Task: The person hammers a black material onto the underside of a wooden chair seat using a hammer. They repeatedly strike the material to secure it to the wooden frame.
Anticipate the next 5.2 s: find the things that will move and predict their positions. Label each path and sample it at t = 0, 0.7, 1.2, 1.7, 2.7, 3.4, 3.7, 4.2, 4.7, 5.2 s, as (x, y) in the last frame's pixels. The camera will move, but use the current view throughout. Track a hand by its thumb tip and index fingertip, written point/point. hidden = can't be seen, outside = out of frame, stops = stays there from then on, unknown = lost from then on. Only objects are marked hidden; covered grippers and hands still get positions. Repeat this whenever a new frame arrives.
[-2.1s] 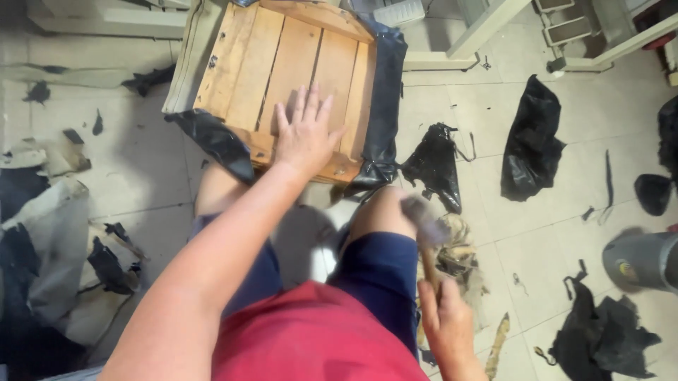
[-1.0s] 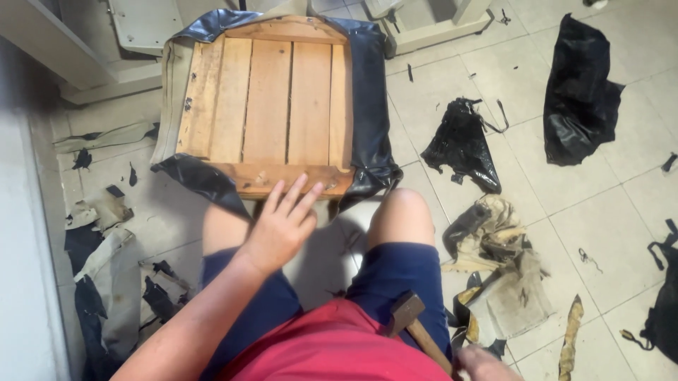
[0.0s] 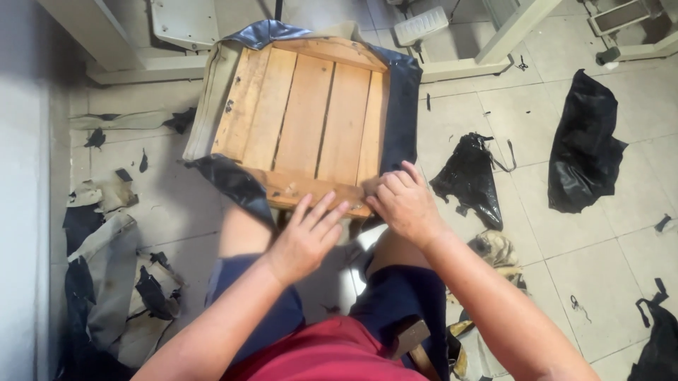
wooden chair seat with black vinyl cover: (307, 122) (306, 121) (317, 127) (356, 112) (337, 107) (313, 113) (305, 119) (299, 118) stops
small metal nail: hidden hidden hidden hidden hidden hidden (425, 152) (397, 107) (401, 113) (394, 115)
left hand: (335, 235)/(339, 229) (341, 244)/(343, 227) (383, 132)/(365, 143) (394, 122)/(384, 131) (391, 115)/(382, 130) (391, 116)/(380, 128) (393, 118)/(384, 104) (390, 122)/(393, 112) (389, 123)/(386, 102) (391, 121)/(385, 114)
right hand: (366, 201)/(380, 195) (383, 167)/(381, 150) (442, 256)/(443, 255) (424, 262)/(423, 260) (427, 262)/(427, 260) (459, 224)/(460, 226) (440, 147)/(445, 152) (404, 113)/(403, 108) (398, 120)/(406, 105) (401, 117)/(403, 103)

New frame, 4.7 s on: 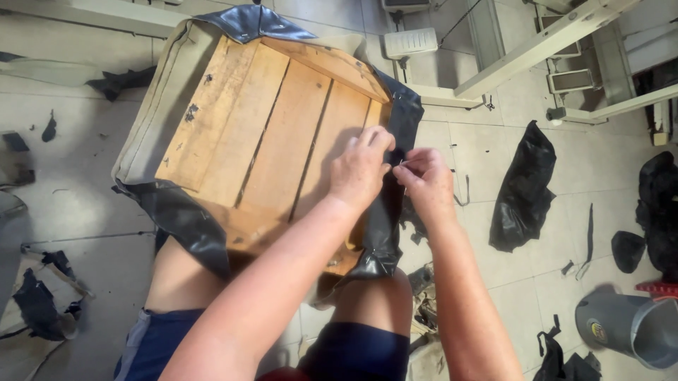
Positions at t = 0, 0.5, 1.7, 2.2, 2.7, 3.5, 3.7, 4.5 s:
wooden chair seat with black vinyl cover: (278, 146) (280, 145) (286, 151) (282, 147) (281, 149) (283, 150) (287, 148) (305, 216)
hammer with wooden handle: hidden hidden hidden (419, 367) (417, 215) (419, 245) (429, 232) (394, 301)
left hand: (386, 170)/(389, 149) (389, 168)/(385, 160) (388, 166)/(390, 170) (387, 167)/(389, 171) (385, 166)/(388, 167) (389, 167)/(389, 170) (393, 168)/(392, 169) (393, 252)/(392, 250)
right hand: (398, 171)/(409, 155) (399, 165)/(404, 150) (425, 292)/(435, 304) (440, 355)/(431, 372) (408, 232)/(412, 254) (422, 250)/(411, 261) (412, 233)/(419, 236) (393, 296)/(398, 282)

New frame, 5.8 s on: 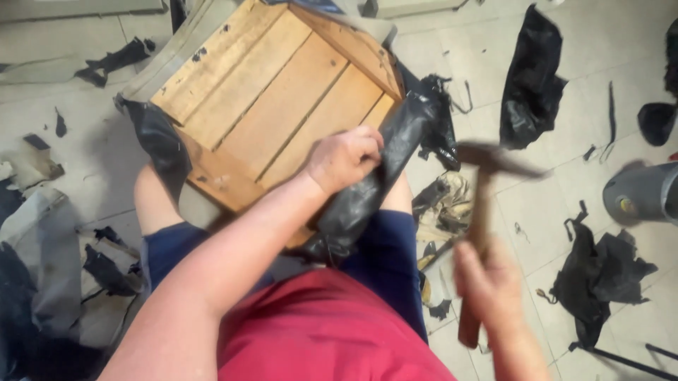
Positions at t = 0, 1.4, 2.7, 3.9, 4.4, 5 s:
hammer with wooden handle: (480, 224) (420, 218) (413, 219) (415, 219) (410, 221) (438, 231)
left hand: (373, 160)/(377, 164) (368, 163)/(371, 162) (365, 157)/(371, 148) (355, 157)/(368, 152) stops
right hand: (456, 250)/(468, 221) (405, 240)/(416, 252) (400, 238)/(409, 248) (404, 239)/(417, 250) (399, 234)/(411, 243) (414, 243)/(426, 245)

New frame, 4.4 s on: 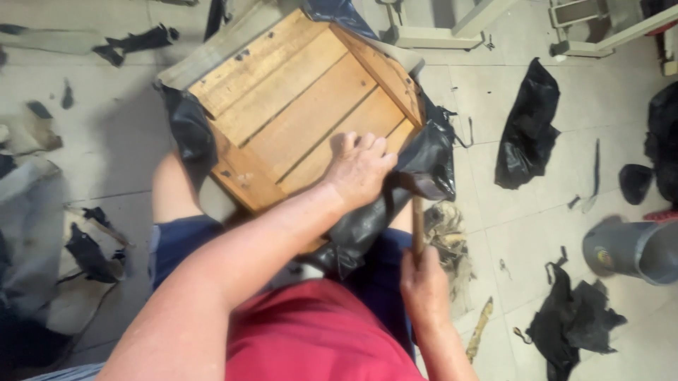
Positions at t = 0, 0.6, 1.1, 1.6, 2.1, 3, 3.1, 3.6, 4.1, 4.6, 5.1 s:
wooden chair seat with black vinyl cover: (309, 121) (309, 119) (306, 115) (308, 114) (309, 118) (309, 118) (309, 116) (308, 118) (309, 116) (316, 140) (323, 134)
hammer with wooden handle: (418, 238) (447, 251) (459, 257) (455, 241) (454, 249) (452, 236) (474, 231) (470, 225) (414, 236) (412, 236) (427, 220)
left hand: (373, 169)/(387, 164) (375, 165)/(387, 164) (385, 163)/(386, 161) (383, 165)/(383, 160) (383, 164)/(381, 159) (376, 163)/(384, 163) (379, 162)/(383, 161) (377, 166)/(384, 160) (380, 163)/(382, 156) (345, 98)/(329, 64) (260, 44)/(209, 55)
right hand: (407, 250)/(417, 260) (422, 260)/(432, 263) (436, 270)/(448, 264) (431, 256)/(443, 260) (425, 257)/(445, 230) (435, 248)/(439, 258) (453, 243)/(455, 256) (452, 236)/(459, 251) (418, 255)/(428, 260) (403, 250)/(411, 257) (413, 229)/(412, 233)

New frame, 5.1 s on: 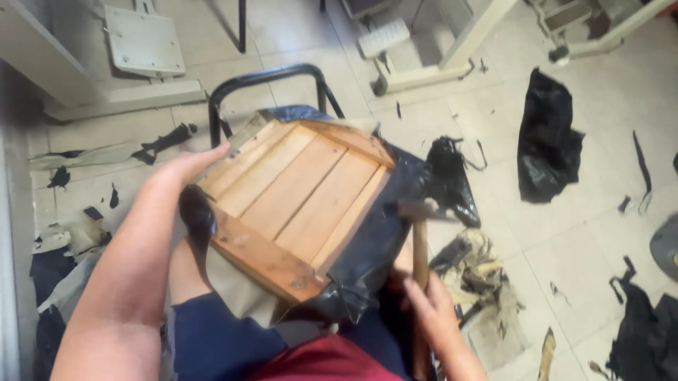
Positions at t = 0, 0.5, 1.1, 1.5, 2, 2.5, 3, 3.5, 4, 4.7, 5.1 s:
wooden chair seat with black vinyl cover: (302, 206) (303, 208) (311, 203) (315, 210) (336, 216) (337, 216) (319, 220) (305, 217) (304, 215) (324, 216) (321, 213)
hammer with wooden handle: (421, 270) (429, 245) (437, 194) (480, 319) (417, 321) (405, 291) hidden hidden hidden hidden hidden
left hand: (234, 147)/(200, 161) (228, 163)/(205, 179) (236, 245)/(211, 247) (322, 339)/(329, 287) (372, 321)/(357, 327) (370, 316)/(362, 322) (365, 310)/(353, 310) (359, 298)/(351, 301) (366, 293)/(358, 291) (379, 277)/(359, 279) (378, 277)/(360, 279)
right hand: (407, 282)/(408, 284) (402, 251)/(419, 242) (420, 201)/(424, 201) (458, 319)/(465, 328) (410, 314)/(410, 315) (411, 280)/(396, 297) (401, 301)/(405, 281) (382, 276)/(398, 276) (383, 270)/(401, 273) (406, 290)/(436, 279) (409, 273)/(424, 276)

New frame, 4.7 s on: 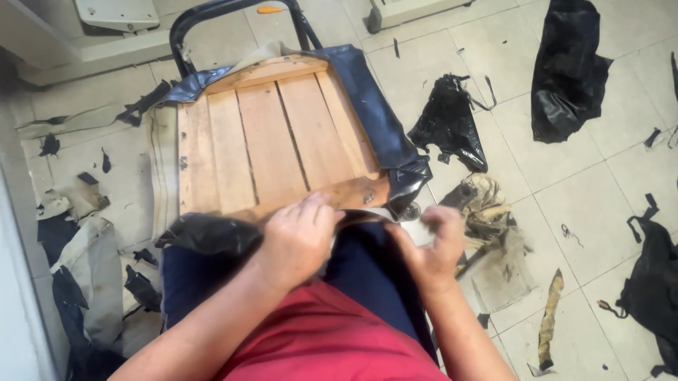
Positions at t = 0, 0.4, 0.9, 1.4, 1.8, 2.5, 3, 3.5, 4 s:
wooden chair seat with black vinyl cover: (283, 148) (283, 147) (283, 143) (286, 138) (285, 137) (279, 138) (283, 141) (276, 138) (261, 117)
left hand: (347, 213)/(328, 216) (346, 213)/(327, 216) (347, 212)/(331, 215) (346, 208)/(328, 212) (347, 208)/(329, 211) (341, 208)/(332, 213) (380, 224)/(397, 212) (386, 218)/(395, 206) (365, 173)/(377, 158)
right hand: (383, 227)/(415, 215) (387, 211)/(404, 212) (392, 206)/(405, 199) (389, 199)/(406, 201) (394, 196)/(406, 197) (388, 186)/(440, 157) (387, 186)/(429, 160) (391, 203)/(398, 177) (368, 149)/(380, 130)

